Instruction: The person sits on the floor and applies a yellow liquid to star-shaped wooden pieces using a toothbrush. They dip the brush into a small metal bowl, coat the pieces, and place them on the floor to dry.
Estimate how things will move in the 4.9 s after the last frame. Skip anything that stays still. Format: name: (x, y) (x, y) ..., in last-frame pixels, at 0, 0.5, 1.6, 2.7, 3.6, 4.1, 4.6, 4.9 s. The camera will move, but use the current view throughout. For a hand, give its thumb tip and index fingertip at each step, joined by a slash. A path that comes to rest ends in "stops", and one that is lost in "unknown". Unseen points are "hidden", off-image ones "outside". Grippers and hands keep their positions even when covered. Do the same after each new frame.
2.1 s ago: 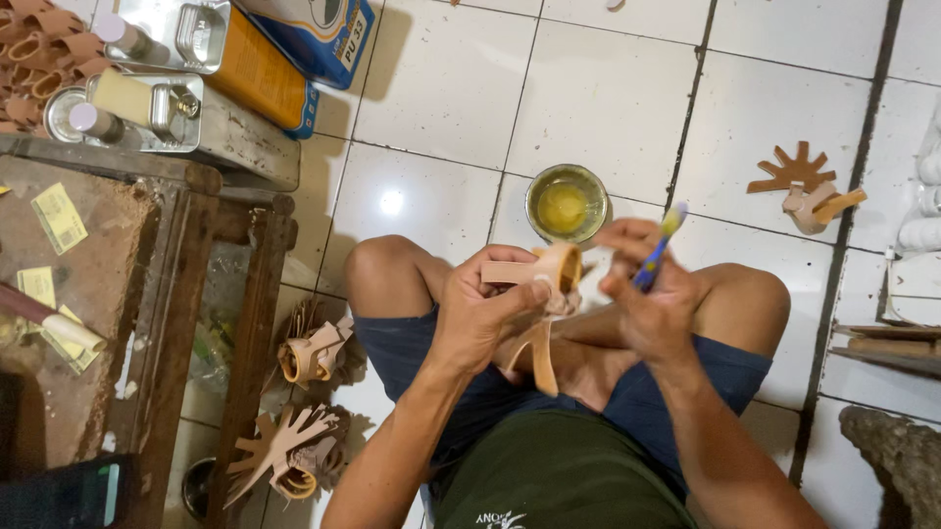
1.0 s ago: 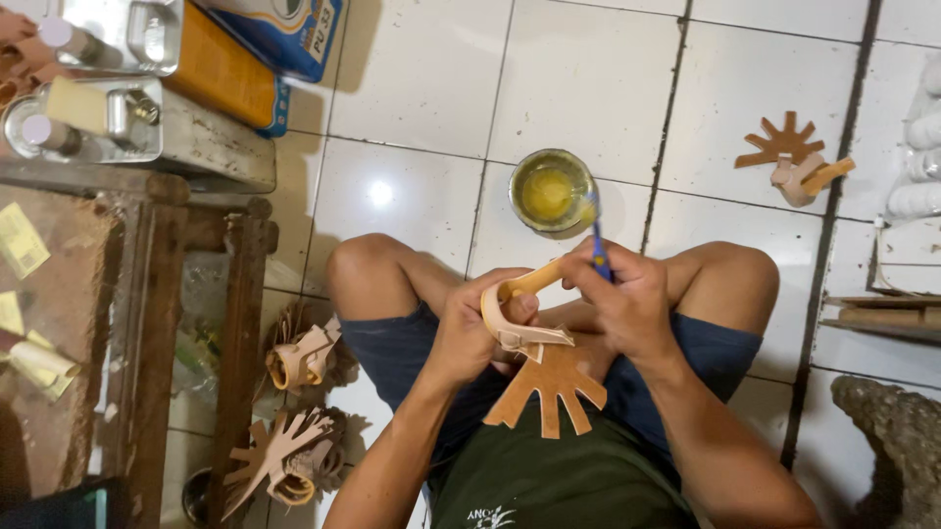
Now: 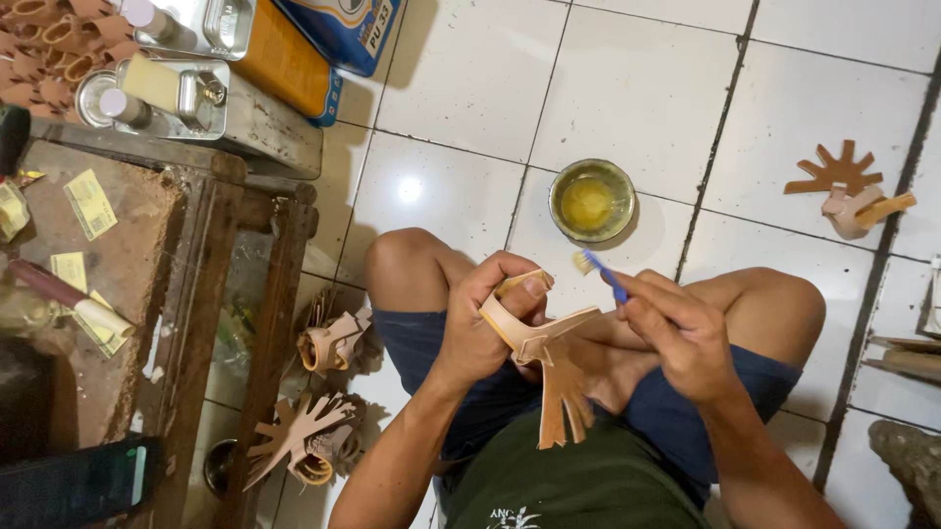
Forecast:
blue toothbrush: (609, 279) (596, 267) (782, 231) (766, 238) (655, 288) (647, 291) (719, 250) (671, 302)
brown star-shaped piece with strap: (544, 350) (543, 325) (552, 315) (580, 285) (571, 342) (566, 353) (565, 338) (577, 330)
left hand: (536, 281)/(545, 285) (522, 272)/(526, 266) (545, 249)/(557, 237) (567, 307)/(565, 284) (562, 330)/(590, 306) (561, 345)/(593, 320) (561, 350)/(589, 316) (573, 348)/(595, 305)
right hand: (632, 307)/(612, 272) (626, 289)/(618, 261) (803, 266)/(794, 264) (767, 268)/(762, 242) (676, 306)/(667, 277) (674, 307)/(662, 283) (727, 279)/(724, 252) (688, 317)/(683, 291)

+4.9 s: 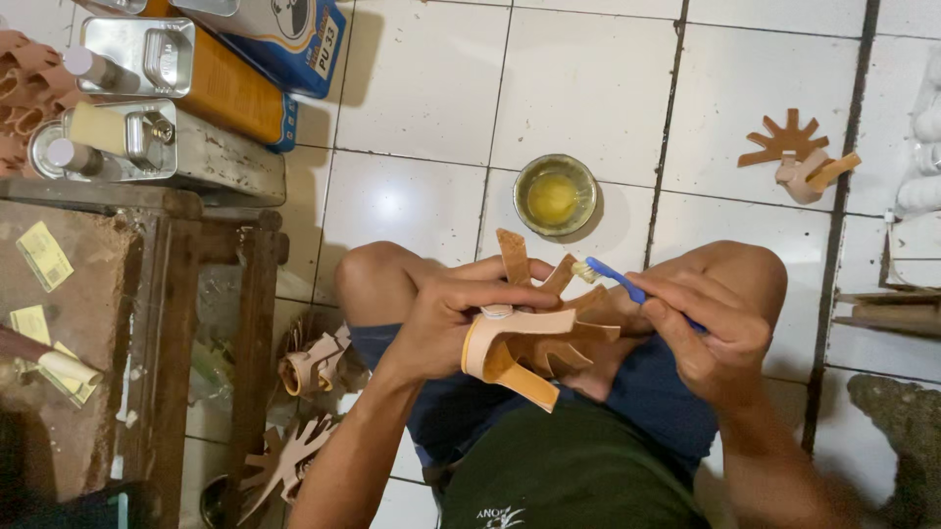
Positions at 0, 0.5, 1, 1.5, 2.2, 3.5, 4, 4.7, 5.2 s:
blue toothbrush: (626, 285) (657, 231) (650, 277) (686, 223) (618, 268) (621, 251) (582, 217) (708, 202) (610, 247)
brown star-shaped piece with strap: (535, 323) (531, 318) (530, 312) (570, 292) (514, 309) (507, 291) (491, 297) (457, 271) (498, 270)
left hand: (533, 341)/(549, 298) (528, 333)/(536, 302) (528, 313)/(549, 295) (534, 302)/(542, 267) (533, 311)/(540, 302) (523, 285)/(519, 236) (483, 291)/(505, 257) (461, 266)/(481, 250) (505, 264)/(521, 258)
right hand: (644, 298)/(637, 274) (681, 257)/(671, 230) (664, 287)/(654, 263) (643, 254)/(646, 249) (639, 284)/(625, 256) (636, 276)/(627, 250) (602, 241)/(597, 219) (714, 216)/(712, 201) (629, 268)/(622, 242)

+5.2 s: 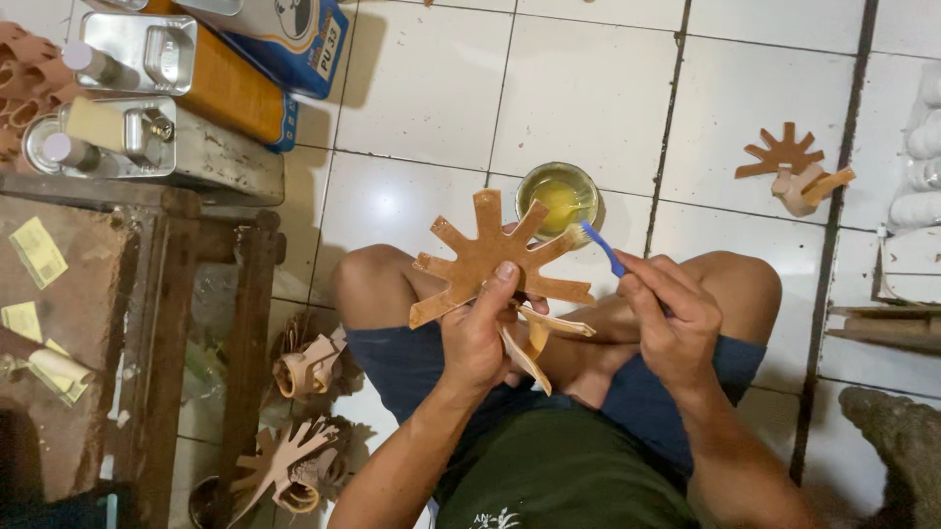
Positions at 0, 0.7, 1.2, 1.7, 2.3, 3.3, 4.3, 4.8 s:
blue toothbrush: (609, 256) (619, 275) (637, 279) (700, 253) (665, 284) (771, 258) (792, 250) (697, 218)
brown star-shaped piece with strap: (497, 276) (495, 263) (491, 256) (507, 251) (512, 249) (676, 159) stops
left hand: (504, 271)/(520, 265) (508, 257)/(536, 262) (504, 253)/(533, 251) (555, 259)/(543, 246) (572, 269)/(557, 269) (666, 192)/(655, 192) (620, 225)/(620, 218) (289, 347)/(275, 336)
right hand: (627, 277)/(621, 251) (636, 294)/(633, 270) (643, 295)/(640, 271) (713, 282)/(705, 261) (671, 292)/(668, 267) (771, 280)/(762, 267) (786, 273)/(776, 262) (697, 243)/(690, 243)

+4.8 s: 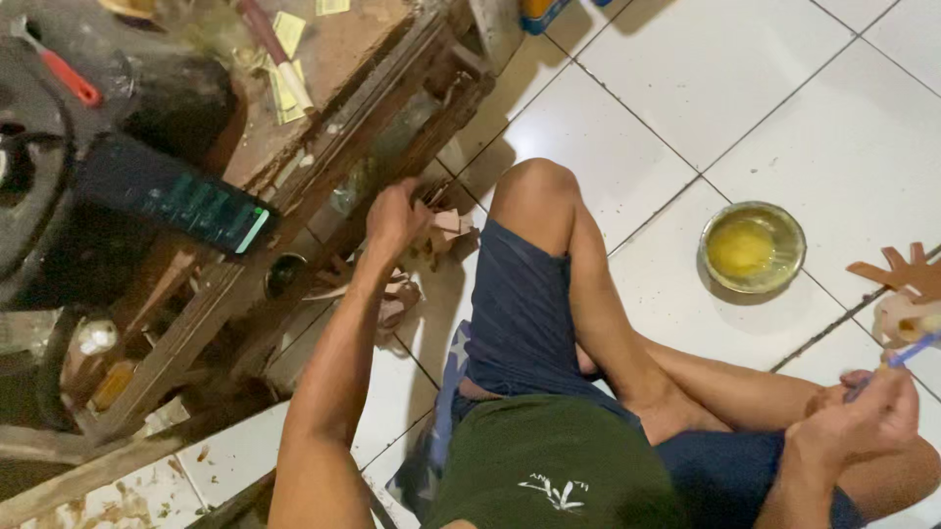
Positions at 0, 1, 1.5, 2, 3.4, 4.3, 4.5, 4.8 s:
blue toothbrush: (900, 359) (699, 255) (711, 264) (790, 272) (764, 307) (830, 315) outside outside
brown star-shaped piece with strap: (423, 217) (636, 252) (669, 273) (675, 272) (672, 370) (609, 263) (609, 245) (671, 283)
left hand: (426, 202)/(421, 185) (624, 265)/(644, 224) (655, 292)/(692, 258) (645, 289)/(662, 247) (704, 299)/(700, 312) (607, 211)/(618, 204) (590, 187)/(601, 187) (680, 222)/(692, 221)
right hand: (876, 381)/(866, 376) (664, 279)/(658, 271) (686, 290)/(679, 290) (735, 263)/(728, 275) (701, 312)/(713, 316) (844, 339)/(839, 341) outside outside

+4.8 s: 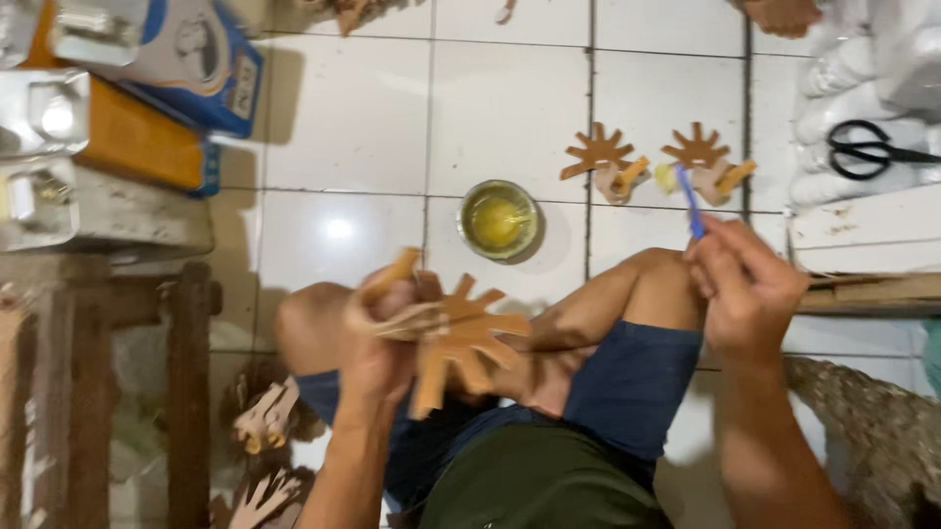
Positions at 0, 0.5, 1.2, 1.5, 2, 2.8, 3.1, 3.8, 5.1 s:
blue toothbrush: (692, 210) (556, 278) (644, 229) (607, 257) (591, 277) (563, 304) (542, 301) (572, 297) (628, 258)
brown star-shaped piece with strap: (441, 323) (477, 372) (484, 329) (489, 339) (449, 326) (485, 377) (481, 375) (476, 355) (463, 349)
left hand: (404, 281)/(415, 269) (471, 301)/(487, 284) (464, 335)/(456, 319) (479, 347)/(473, 311) (450, 329)/(454, 289) (484, 365)/(502, 334) (478, 364)/(494, 331) (481, 380)/(494, 326) (463, 365)/(473, 321)
right hand: (708, 242)/(699, 217) (575, 293)/(566, 267) (654, 252)/(642, 233) (627, 282)/(615, 253) (614, 301)/(597, 274) (586, 310)/(572, 286) (574, 312)/(559, 286) (590, 308)/(580, 283) (650, 271)/(637, 261)

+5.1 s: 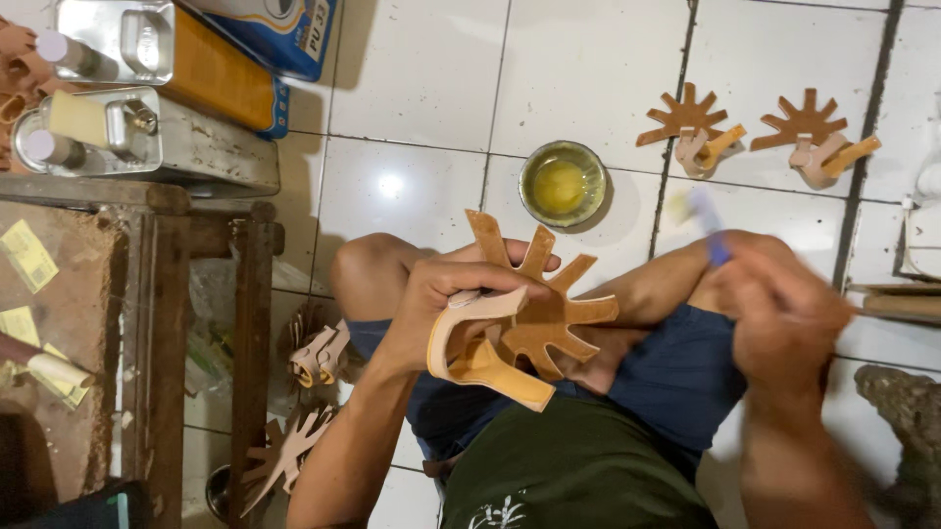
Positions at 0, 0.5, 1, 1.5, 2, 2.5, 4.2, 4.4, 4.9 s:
blue toothbrush: (713, 238) (657, 266) (670, 250) (637, 265) (625, 266) (626, 270) (655, 216) (568, 196) (702, 208)
brown star-shaped piece with strap: (522, 316) (535, 314) (554, 308) (555, 335) (520, 317) (524, 326) (479, 287) (473, 295) (466, 271)
left hand: (520, 333)/(535, 288) (533, 311)/(550, 292) (538, 298)/(550, 284) (557, 351)/(567, 331) (536, 329)/(552, 283) (537, 338)/(557, 283) (486, 286)/(497, 284) (476, 298)/(494, 272) (478, 269)/(488, 228)
right hand: (737, 255)/(724, 243) (682, 284)/(670, 259) (638, 281)/(639, 262) (612, 294)/(612, 269) (648, 286)/(634, 260) (654, 290)/(641, 267) (669, 242)/(661, 218) (585, 208)/(579, 198) (710, 226)/(707, 214)

